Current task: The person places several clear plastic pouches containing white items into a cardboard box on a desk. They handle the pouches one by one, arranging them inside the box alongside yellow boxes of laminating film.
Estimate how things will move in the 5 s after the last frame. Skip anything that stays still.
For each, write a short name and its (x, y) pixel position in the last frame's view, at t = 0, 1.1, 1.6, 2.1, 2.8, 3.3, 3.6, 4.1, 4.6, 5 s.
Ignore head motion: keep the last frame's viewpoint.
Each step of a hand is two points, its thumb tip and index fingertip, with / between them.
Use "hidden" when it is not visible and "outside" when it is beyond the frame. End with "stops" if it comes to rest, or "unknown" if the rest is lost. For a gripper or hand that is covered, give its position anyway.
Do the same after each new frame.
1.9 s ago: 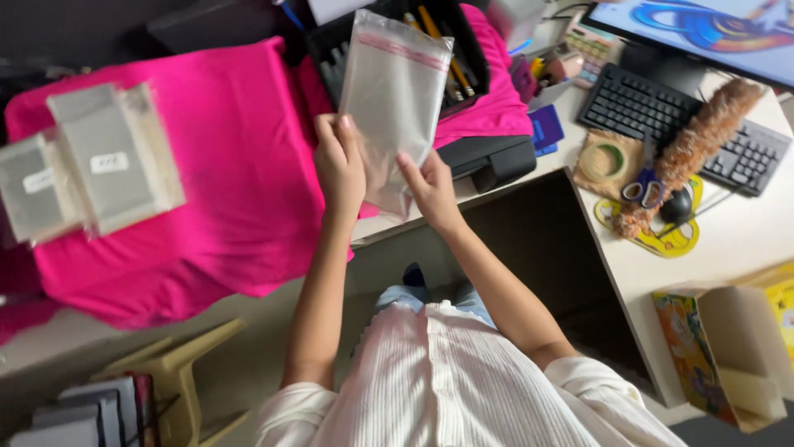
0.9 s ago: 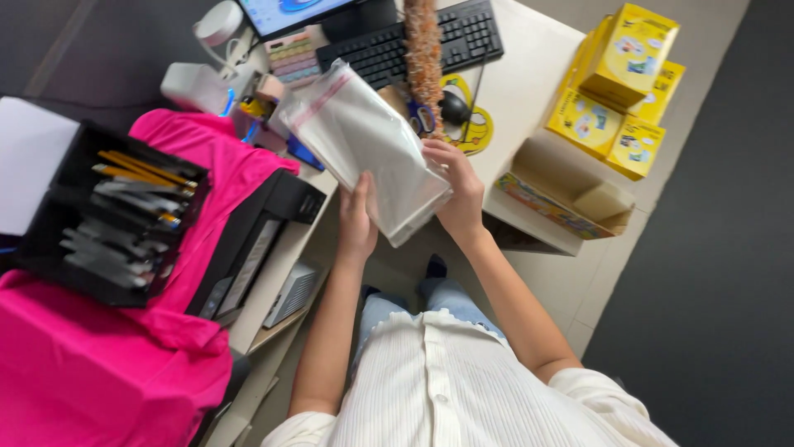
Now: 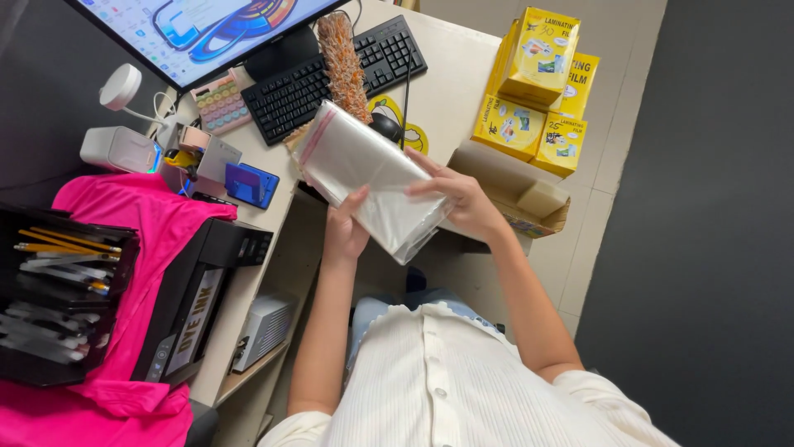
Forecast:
large clear pouch pack with red seal strip: (372, 181) (403, 199) (417, 217) (399, 226) (396, 227) (387, 227) (391, 233) (388, 236) (391, 244) (393, 204)
left hand: (363, 190)/(360, 167) (373, 187)/(380, 177) (386, 174)/(406, 168) (376, 184)/(386, 184) (389, 192)/(403, 202) (372, 184)/(385, 199) (378, 187)/(398, 197) (377, 187)/(396, 192) (377, 187)/(399, 191) (352, 151)/(386, 144)
right hand: (427, 204)/(411, 189) (428, 151)/(416, 131) (438, 138)/(440, 149) (444, 168)/(434, 171) (441, 207)/(435, 201) (441, 208)/(434, 194) (455, 200)/(448, 194) (449, 221)/(440, 208) (443, 220)/(444, 215) (452, 161)/(449, 141)

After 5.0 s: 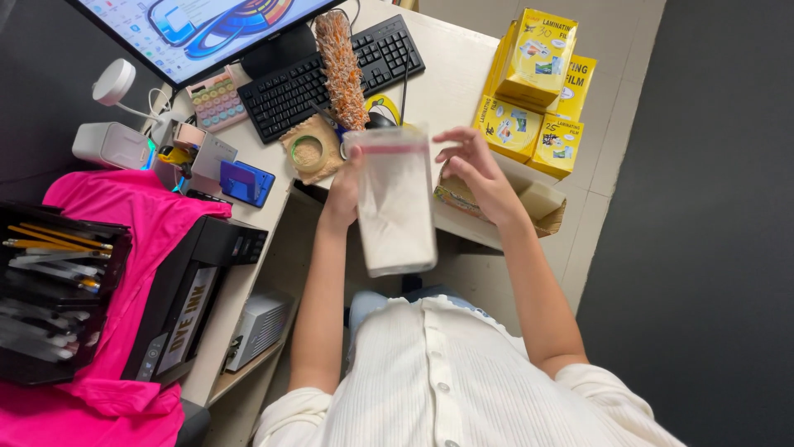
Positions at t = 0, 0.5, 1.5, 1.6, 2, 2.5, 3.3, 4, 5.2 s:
large clear pouch pack with red seal strip: (395, 202) (394, 160) (458, 163) (465, 162) (509, 146) (564, 160) (533, 211) (534, 221) (525, 217)
left hand: (354, 148)/(388, 142) (330, 144)/(352, 132) (382, 141)/(411, 129) (384, 135)/(412, 124) (420, 110)/(439, 96) (497, 125)/(500, 123) (477, 192)/(484, 191) (485, 212)/(509, 200) (479, 221)/(491, 200)
right hand: (455, 159)/(452, 140) (436, 184)/(432, 180) (534, 169)/(539, 164) (541, 176)/(544, 171) (571, 181)/(596, 156) (577, 197)/(597, 183) (559, 235)/(563, 219) (530, 234)/(542, 213) (529, 236)/(539, 215)

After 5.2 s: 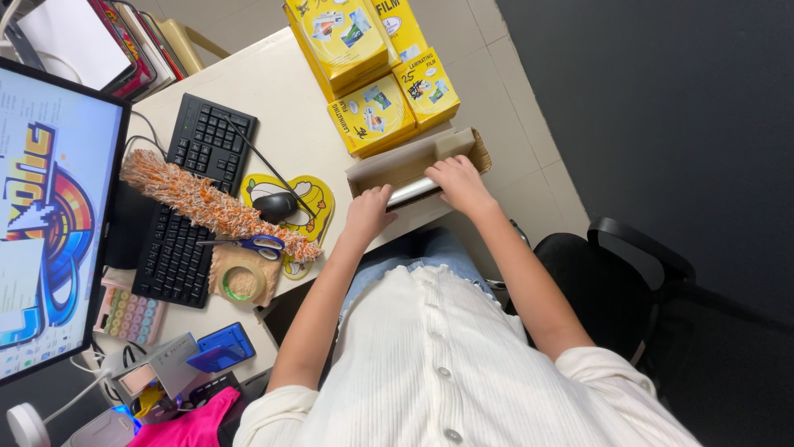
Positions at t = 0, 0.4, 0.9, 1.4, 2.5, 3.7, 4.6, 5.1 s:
large clear pouch pack with red seal strip: (413, 191) (413, 190) (410, 183) (380, 188) stops
left hand: (394, 218)/(386, 196) (399, 218)/(394, 185) (388, 211)/(376, 181) (276, 267)/(250, 250) outside outside outside outside
right hand: (443, 196)/(430, 176) (434, 198)/(417, 174) (409, 206)/(389, 178) (276, 269)/(246, 252) outside outside outside (106, 446)/(126, 442)

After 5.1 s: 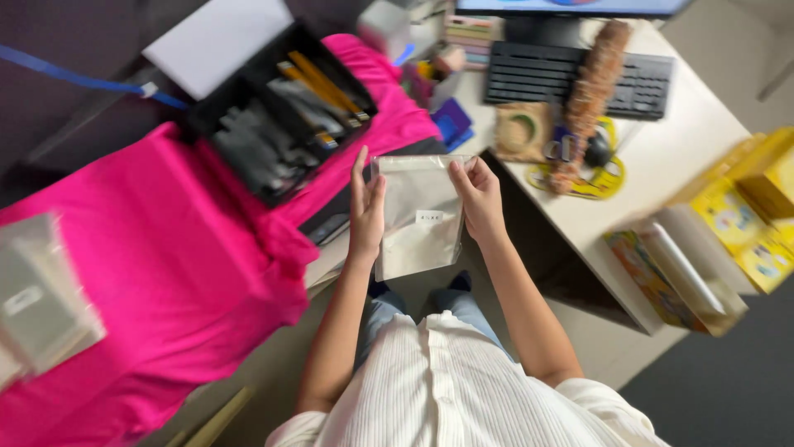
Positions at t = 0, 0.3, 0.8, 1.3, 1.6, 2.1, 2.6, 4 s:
large clear pouch pack with red seal strip: (680, 267) (680, 267) (680, 267) (697, 254) (704, 268) (704, 270) (705, 278) (712, 267)
wide clear pouch pack with white label: (419, 216) (553, 235) (699, 254) outside outside outside outside (774, 287)
left hand: (383, 180)/(367, 152) (518, 187)/(518, 181) (643, 199)/(637, 196) (702, 244)/(723, 233) (713, 255)/(731, 253) (716, 251)/(722, 245) (706, 260)/(719, 235) (685, 253)/(713, 246)
right hand: (457, 164)/(462, 177) (606, 199)/(592, 199) (726, 270)/(726, 247) outside outside outside outside (706, 270)/(729, 249)

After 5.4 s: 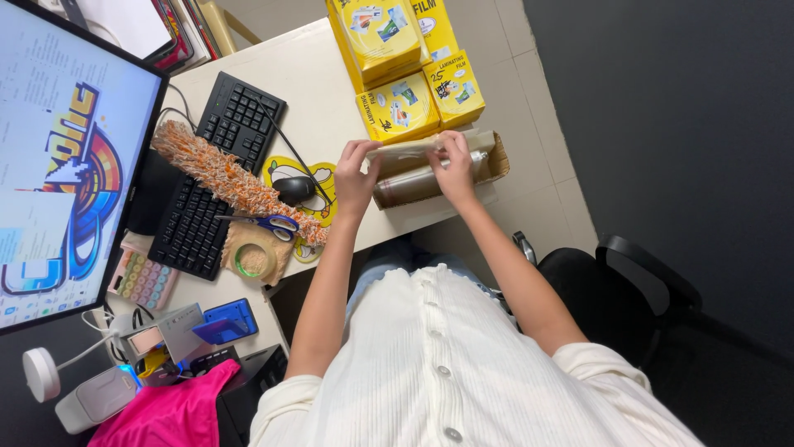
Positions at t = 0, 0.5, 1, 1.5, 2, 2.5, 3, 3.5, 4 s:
wide clear pouch pack with white label: (404, 153) (408, 170) (431, 176) (445, 169) (438, 175) (427, 180) (419, 177) (405, 170) (405, 170)
left hand: (380, 155)/(377, 144) (388, 180)/(385, 170) (415, 184)/(423, 172) (442, 171)/(435, 168) (436, 198)/(436, 163) (415, 203)/(411, 176) (412, 201)/(405, 163) (371, 232)/(353, 205) outside/(153, 442)
right hand: (429, 151)/(431, 140) (441, 168)/(446, 160) (451, 174)/(451, 161) (456, 173)/(454, 162) (453, 186)/(447, 161) (448, 188)/(436, 168) (434, 192)/(419, 164) (377, 231)/(356, 201) (193, 434)/(145, 433)

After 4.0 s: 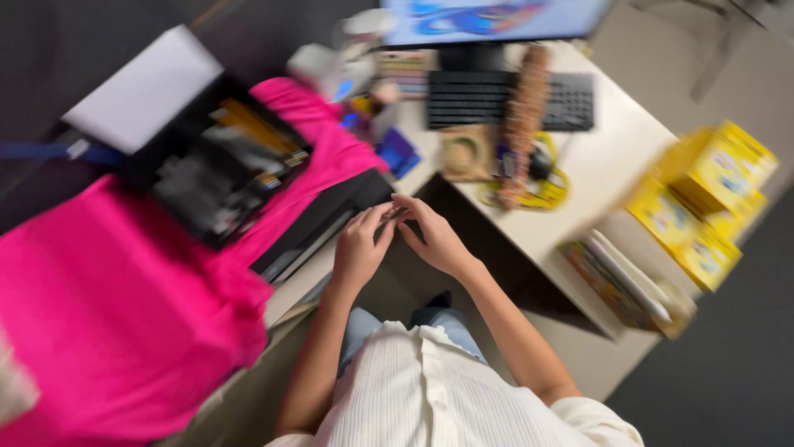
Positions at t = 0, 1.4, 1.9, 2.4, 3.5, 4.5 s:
small clear pouch pack with white label: hidden outside outside (310, 226) (583, 215) (686, 221)
clear pouch pack labelled 3x5: hidden outside (30, 259) (380, 231) (645, 254) (613, 245)
long narrow clear pouch pack: hidden outside outside (379, 171) (640, 224) (604, 186)
left hand: (392, 223)/(392, 205) outside outside (293, 228)/(301, 204) (596, 214)/(587, 200) (605, 179)/(598, 180)
right hand: (401, 230)/(395, 196) outside (51, 272)/(48, 230) (390, 257)/(402, 219) (663, 282)/(662, 268) (613, 266)/(617, 259)

